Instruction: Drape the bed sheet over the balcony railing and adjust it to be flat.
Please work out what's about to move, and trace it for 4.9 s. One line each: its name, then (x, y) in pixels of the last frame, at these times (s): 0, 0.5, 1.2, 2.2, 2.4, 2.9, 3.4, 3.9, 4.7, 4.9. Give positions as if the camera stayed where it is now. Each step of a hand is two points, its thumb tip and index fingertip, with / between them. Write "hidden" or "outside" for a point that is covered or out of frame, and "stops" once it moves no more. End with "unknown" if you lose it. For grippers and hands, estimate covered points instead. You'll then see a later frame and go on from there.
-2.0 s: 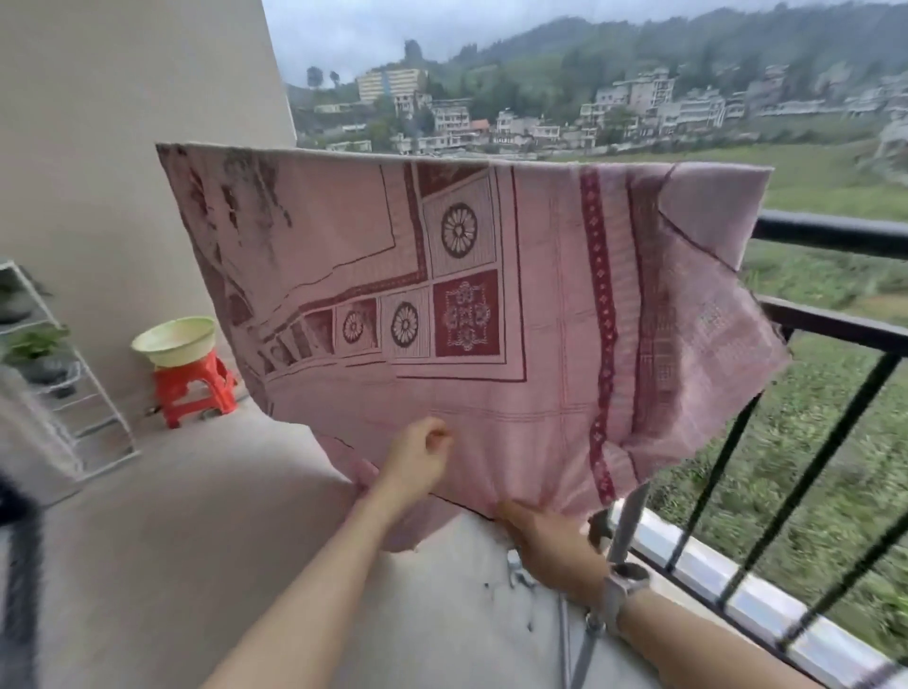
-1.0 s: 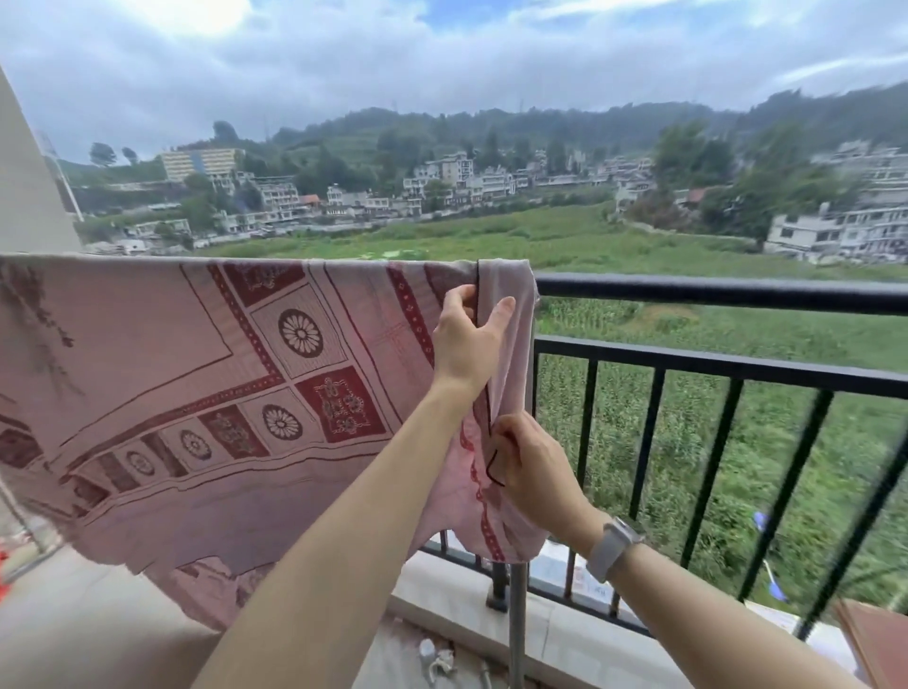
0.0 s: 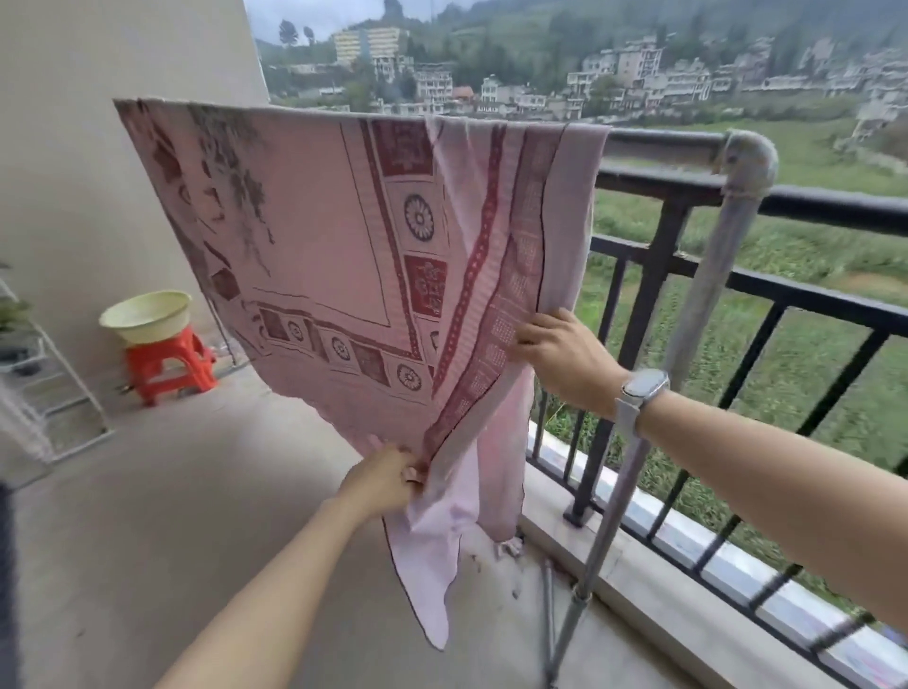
pink patterned bed sheet: (376, 284) (384, 286) (383, 223) (585, 268) (596, 279) (593, 283) (570, 291) (584, 283) (390, 287) (390, 287)
left hand: (408, 475)/(423, 476) (486, 305)/(481, 293) (554, 95)/(562, 82) (691, 138)/(681, 140) (705, 153)/(716, 155) (679, 234)/(676, 242) (651, 316)/(657, 335) (644, 310)/(635, 324) (502, 394)/(467, 359) (393, 426)/(356, 387)
right hand: (540, 359)/(510, 356) (547, 408)/(512, 393) (636, 68)/(608, 43) (701, 145)/(700, 135) (729, 170)/(724, 167) (722, 220)/(722, 198) (690, 270)/(689, 277) (753, 300)/(742, 306) (574, 386)/(545, 348) (473, 382)/(446, 362)

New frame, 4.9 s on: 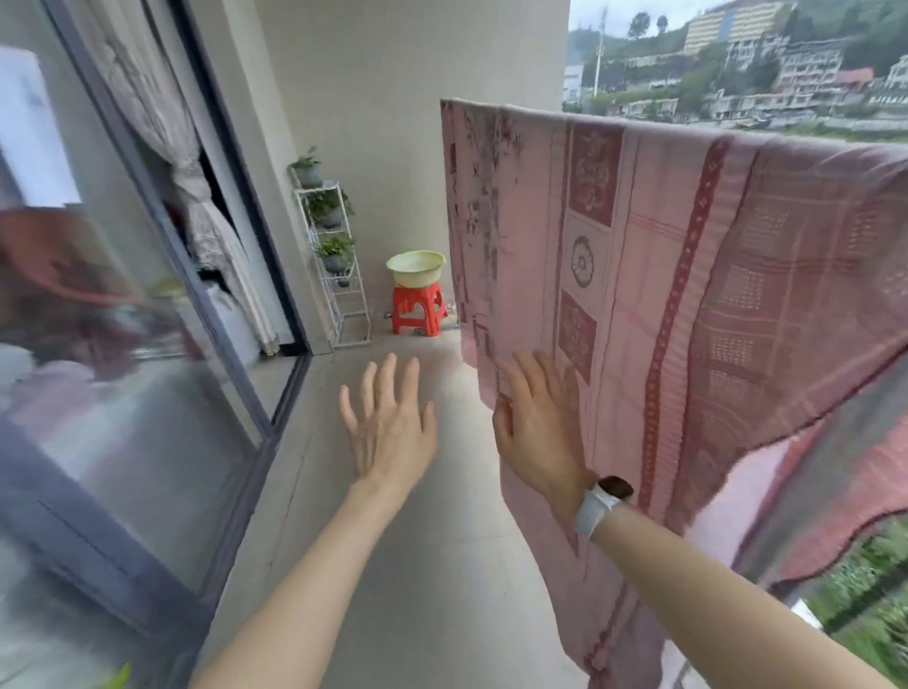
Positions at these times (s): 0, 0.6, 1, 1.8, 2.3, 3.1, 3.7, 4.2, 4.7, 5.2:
pink patterned bed sheet: (638, 327) (638, 327) (638, 327) (638, 327) (638, 327) (434, 128) (432, 132) (429, 136) stops
left hand: (426, 403)/(411, 357) (316, 229)/(313, 212) (338, 182)/(339, 172) (378, 131)/(381, 129) (423, 112)/(426, 111) (438, 94)/(442, 98) (438, 109)/(438, 114) (434, 116)/(429, 122) (444, 100)/(442, 106) (437, 118)/(437, 120)
right hand: (506, 397)/(503, 370) (369, 236)/(374, 239) (385, 182)/(387, 182) (413, 135)/(411, 132) (433, 112)/(431, 107) (437, 102)/(442, 98) (441, 112)/(443, 101) (433, 129)/(436, 124) (440, 114)/(442, 108) (440, 111)/(442, 102)

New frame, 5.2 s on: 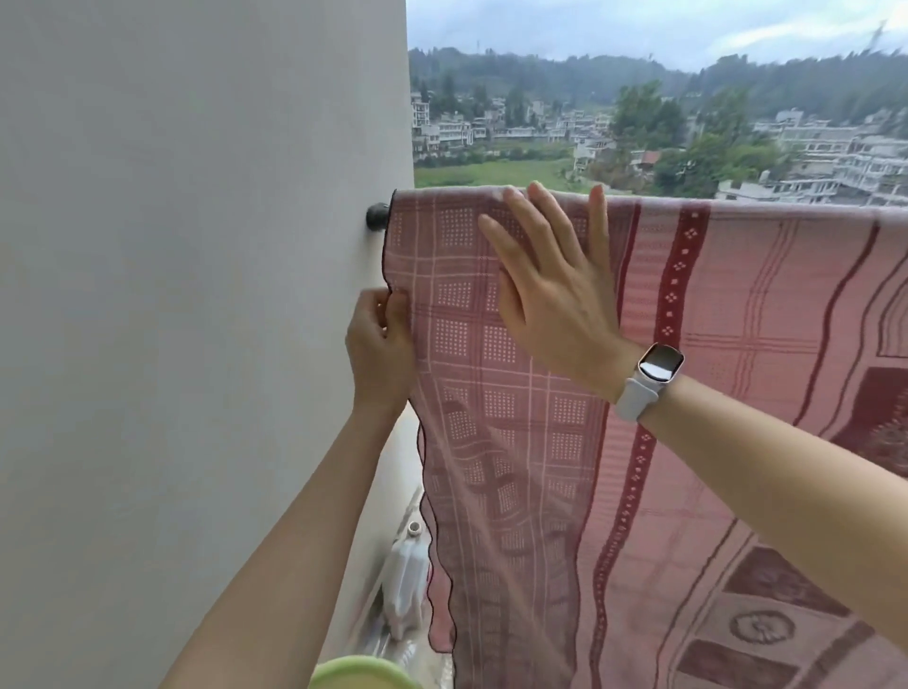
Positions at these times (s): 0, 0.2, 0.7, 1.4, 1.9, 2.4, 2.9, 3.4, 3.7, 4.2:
pink patterned bed sheet: (660, 448) (656, 451) (666, 443) (655, 445) (672, 410) (695, 448) (793, 432) outside outside outside
left hand: (394, 291)/(404, 302) (371, 217)/(380, 231) (428, 271)/(433, 289) (397, 224)/(410, 271) (367, 157)/(370, 178) (614, 212)/(595, 200) (709, 186)/(667, 203) outside outside outside
right hand: (511, 260)/(490, 213) (506, 259)/(477, 207) (517, 250)/(503, 198) (552, 248)/(542, 202) (584, 150)/(581, 160) (723, 204)/(723, 196) (849, 215)/(831, 218) outside outside outside

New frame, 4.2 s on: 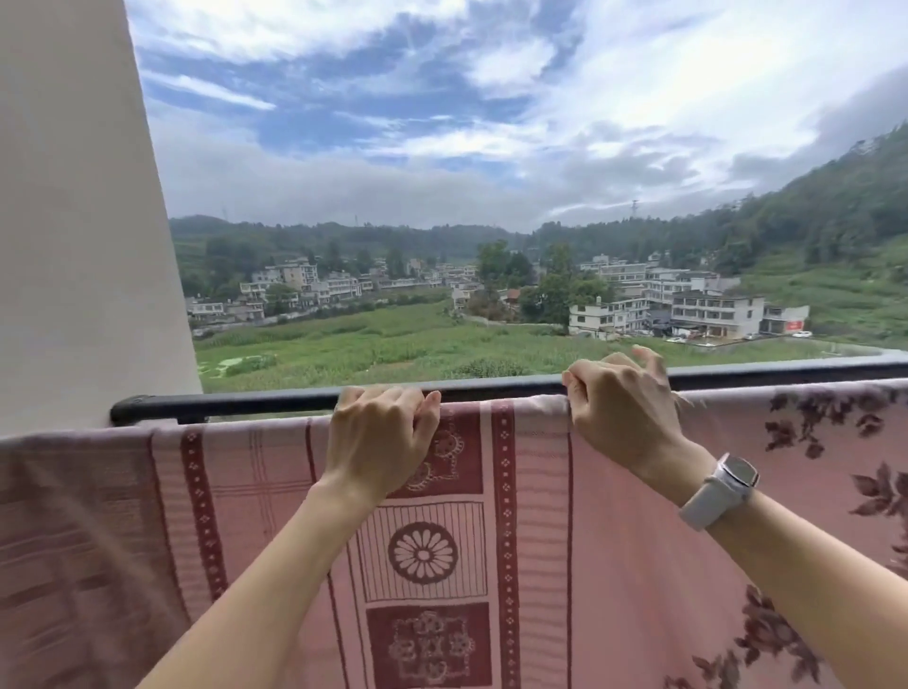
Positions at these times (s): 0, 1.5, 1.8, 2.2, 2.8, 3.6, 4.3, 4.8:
pink patterned bed sheet: (497, 547) (207, 640) (192, 624) (280, 595) (618, 545) outside outside outside
left hand: (435, 395)/(418, 424) outside outside/(6, 409) (186, 438)/(213, 426) (596, 400)/(573, 404) outside outside outside
right hand: (572, 372)/(576, 389) (20, 454)/(53, 427) (64, 452)/(104, 426) (278, 438)/(299, 410) (684, 413)/(670, 391) outside outside outside

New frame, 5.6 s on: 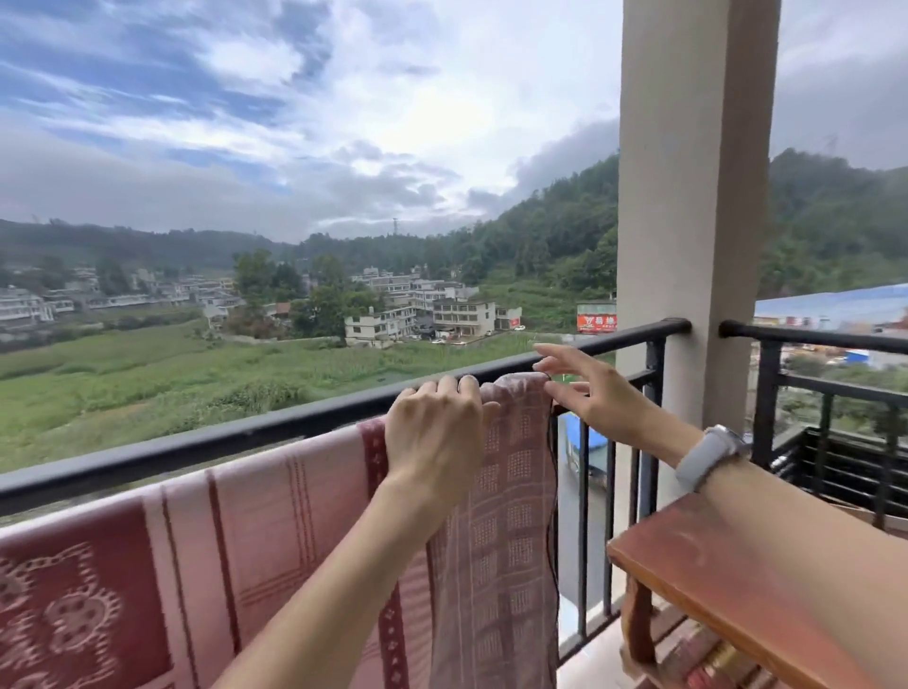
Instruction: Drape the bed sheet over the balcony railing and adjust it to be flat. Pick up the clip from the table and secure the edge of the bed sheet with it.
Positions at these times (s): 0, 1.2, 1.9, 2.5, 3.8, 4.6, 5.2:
pink patterned bed sheet: (312, 568) (437, 638) outside (491, 642) (491, 642) (413, 654) (420, 647)
white plastic clip: hidden hidden hidden hidden (713, 632) (479, 524) (488, 579)
left hand: (499, 391)/(472, 384) (587, 447)/(565, 432) (592, 492)/(586, 493) (699, 663)/(661, 626) (692, 638)/(658, 622) (571, 525)/(566, 523) (566, 524)/(562, 519)
right hand: (541, 386)/(526, 354) (551, 435)/(532, 412) (556, 464)/(548, 464) (733, 643)/(707, 644) (731, 619)/(718, 603) (546, 512)/(543, 504) (569, 546)/(565, 536)

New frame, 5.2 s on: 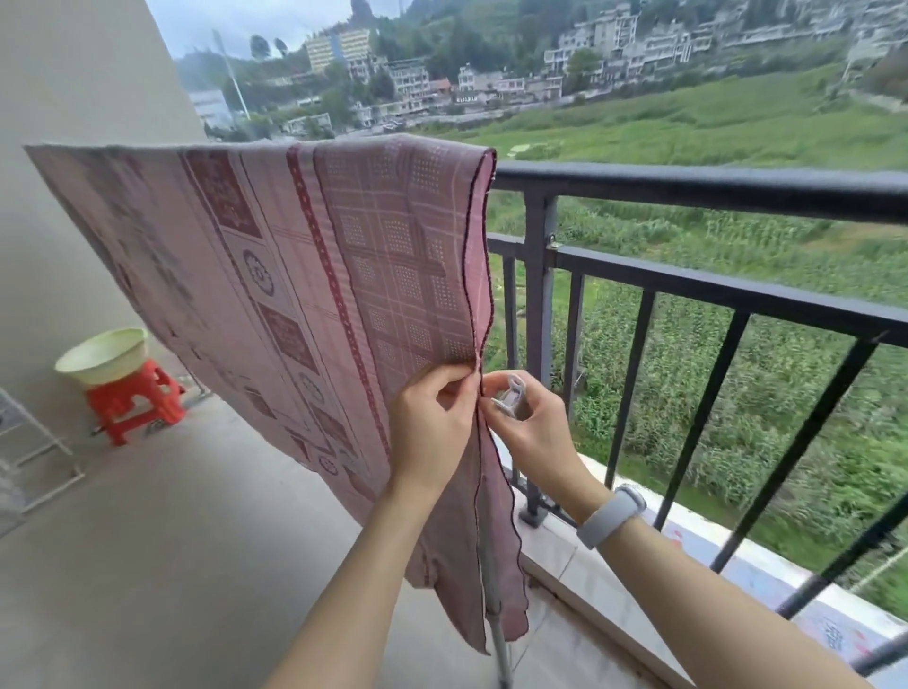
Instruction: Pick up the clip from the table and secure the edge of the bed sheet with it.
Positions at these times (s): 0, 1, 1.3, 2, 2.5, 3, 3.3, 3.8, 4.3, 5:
pink patterned bed sheet: (312, 320) (321, 324) (314, 316) (303, 308) (519, 621) (519, 621) (519, 621) (519, 621) (391, 372) (355, 363)
white plastic clip: (509, 395) (536, 393) (529, 369) (504, 363) (495, 359) stops
white plastic clip: outside outside outside outside outside outside outside outside (550, 567) (534, 475)
left hand: (469, 372)/(477, 368) (478, 320)/(474, 346) (483, 315)/(461, 347) (462, 336)/(478, 341) (604, 664)/(610, 617) outside outside outside (505, 539)/(463, 515) (486, 517)/(488, 519)
right hand: (477, 400)/(474, 386) (540, 390)/(546, 378) (539, 391)/(550, 384) (519, 392)/(534, 349) outside outside outside outside (539, 571)/(535, 576) (531, 490)/(525, 505)

